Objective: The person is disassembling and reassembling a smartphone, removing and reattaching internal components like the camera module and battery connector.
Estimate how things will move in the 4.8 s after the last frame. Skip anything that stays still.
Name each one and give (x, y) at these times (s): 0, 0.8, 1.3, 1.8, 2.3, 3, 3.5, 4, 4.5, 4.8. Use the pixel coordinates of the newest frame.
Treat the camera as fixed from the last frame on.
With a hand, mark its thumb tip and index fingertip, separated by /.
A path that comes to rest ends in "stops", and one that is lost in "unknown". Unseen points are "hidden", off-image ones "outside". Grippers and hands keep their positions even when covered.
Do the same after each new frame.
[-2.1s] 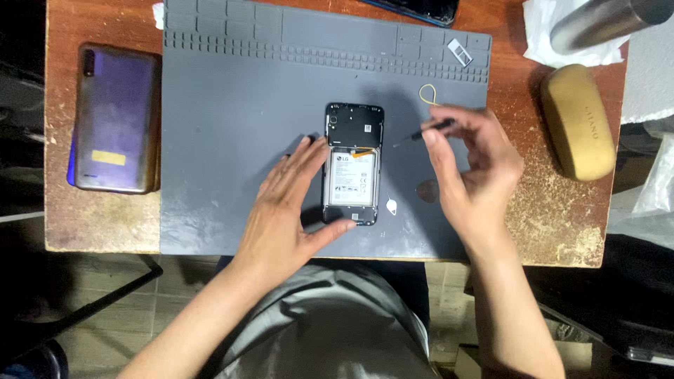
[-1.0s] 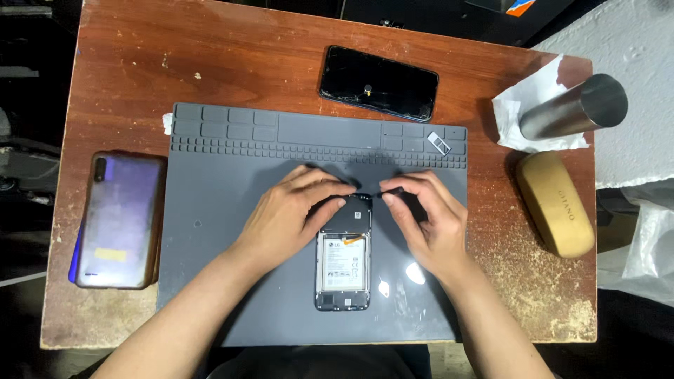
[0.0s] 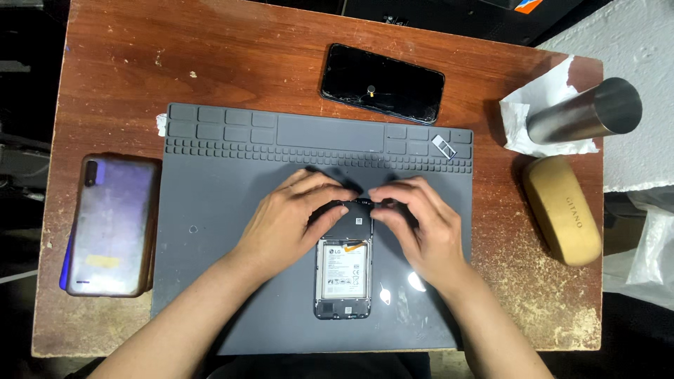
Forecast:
small black precision screwdriver: (383, 204) (380, 199) (371, 204) (382, 194) (382, 196) (378, 195) (385, 203) (388, 200) (413, 191) (410, 192)
left hand: (345, 208)/(351, 200) (345, 207)/(352, 199) (346, 208)/(351, 200) (345, 208)/(351, 200) (346, 208)/(351, 200) (347, 208)/(352, 200) (360, 206)/(363, 203) (364, 204)/(355, 202) stops
right hand: (378, 206)/(375, 192) (386, 195)/(366, 180) (368, 208)/(365, 192) (376, 199)/(372, 182) (377, 201)/(374, 184) (376, 200)/(364, 178) (392, 201)/(374, 190) (385, 203)/(378, 190) (413, 191)/(409, 175) (410, 191)/(405, 178)

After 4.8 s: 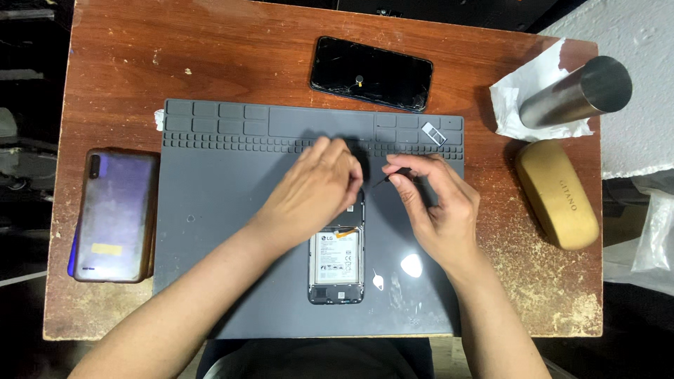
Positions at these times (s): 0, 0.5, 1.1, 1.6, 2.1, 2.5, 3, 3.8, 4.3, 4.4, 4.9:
small black precision screwdriver: (396, 175) (362, 183) (343, 177) (345, 179) (336, 188) (333, 188) (326, 191) (330, 188) (327, 192) (333, 186) (340, 186)
left hand: (355, 189)/(345, 187) (326, 168)/(325, 163) (322, 167)/(320, 166) (323, 171)/(321, 171) (326, 168)/(325, 162) (330, 177)/(324, 171) (329, 180)/(320, 176) (326, 192)/(322, 190) stops
right hand: (396, 174)/(390, 161) (359, 185)/(359, 168) (339, 181)/(336, 169) (340, 181)/(336, 172) (333, 187)/(326, 183) (333, 187)/(324, 176) (333, 185)/(320, 176) (340, 184)/(322, 175) (333, 193)/(326, 176) (337, 189)/(324, 173) (338, 188)/(328, 171)

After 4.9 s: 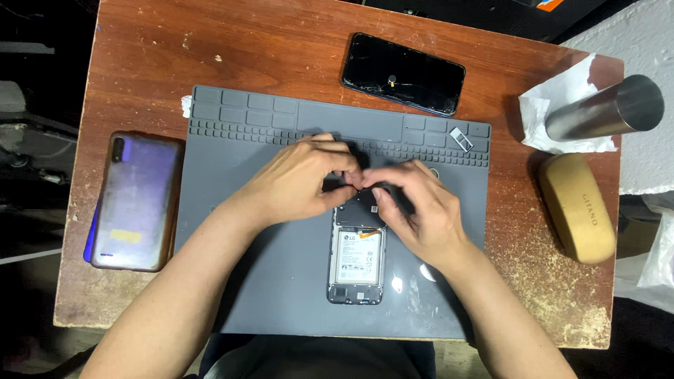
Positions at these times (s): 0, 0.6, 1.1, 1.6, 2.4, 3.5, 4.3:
small black precision screwdriver: (375, 186) (363, 192) (373, 180) (376, 179) (392, 171) (375, 190) (367, 204)
left hand: (353, 191)/(348, 189) (358, 196)/(352, 186) (358, 192)/(347, 186) (361, 192)/(342, 182) (351, 169)/(342, 167) (347, 159)/(352, 156) (358, 186)/(353, 182)
right hand: (373, 188)/(365, 170) (368, 192)/(359, 181) (373, 184)/(361, 163) (379, 182)/(363, 166) (396, 174)/(394, 150) (373, 192)/(369, 181) (365, 202)/(356, 201)

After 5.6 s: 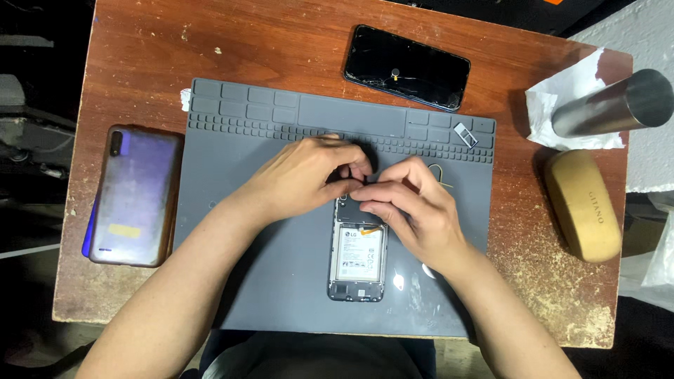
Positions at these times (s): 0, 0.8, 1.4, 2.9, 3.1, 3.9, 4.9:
small black precision screwdriver: (362, 202) (366, 197) (385, 193) (375, 195) (375, 195) (370, 193) (372, 189)
left hand: (358, 187)/(355, 181) (355, 202)/(351, 190) (361, 197)/(350, 189) (357, 186)/(346, 184) stops
right hand: (366, 201)/(356, 190) (379, 193)/(358, 180) (394, 187)/(379, 181) (374, 194)/(374, 187) (373, 195)/(373, 187) (370, 199)/(354, 183) (376, 194)/(359, 173)

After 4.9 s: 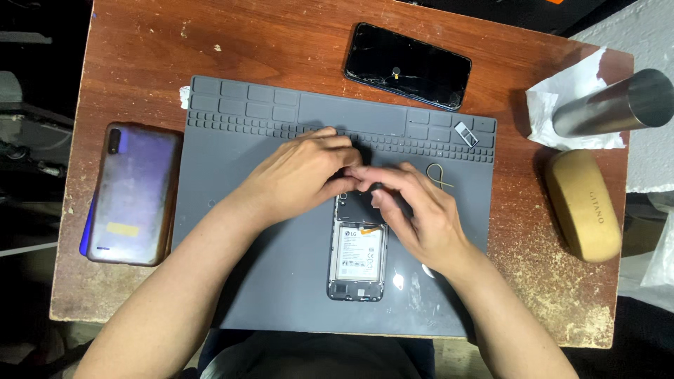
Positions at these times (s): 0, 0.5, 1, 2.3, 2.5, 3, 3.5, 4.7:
small black precision screwdriver: (373, 187) (374, 187) (373, 190) (362, 177) (363, 175) (363, 176) (350, 180) (349, 178)
left hand: (357, 185)/(344, 181) (357, 184)/(344, 180) (356, 193)/(346, 183) (335, 203)/(331, 183) (336, 204)/(333, 183) (337, 204)/(334, 182) (338, 203)/(328, 184) (336, 205)/(325, 186)
right hand: (376, 192)/(359, 171) (376, 190)/(366, 176) (381, 188)/(368, 184) (359, 178)/(354, 171) (360, 177)/(355, 170) (360, 177)/(353, 170) (356, 179)/(342, 180) (359, 175)/(336, 157)

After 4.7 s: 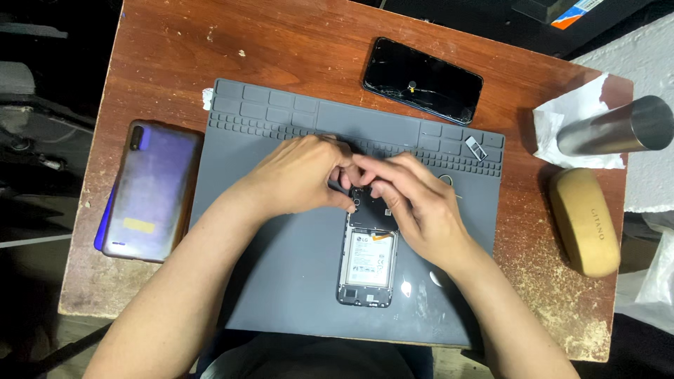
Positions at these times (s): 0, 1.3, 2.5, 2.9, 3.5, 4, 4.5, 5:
small black precision screwdriver: (369, 185) (372, 180) (373, 184) (389, 180) (393, 182) (370, 200) (367, 204) (361, 219)
left hand: (350, 211)/(340, 192) (353, 189)/(342, 187) (353, 191)/(341, 192) (359, 186)/(343, 188) (355, 179)/(343, 183) (349, 165)/(346, 166) (351, 165)/(355, 166) (351, 197)/(354, 191)
right hand: (379, 183)/(358, 165) (373, 186)/(359, 168) (382, 183)/(365, 173) (397, 176)/(383, 169) (402, 177)/(389, 171) (374, 199)/(363, 192) (371, 199)/(357, 194) (360, 215)/(351, 214)

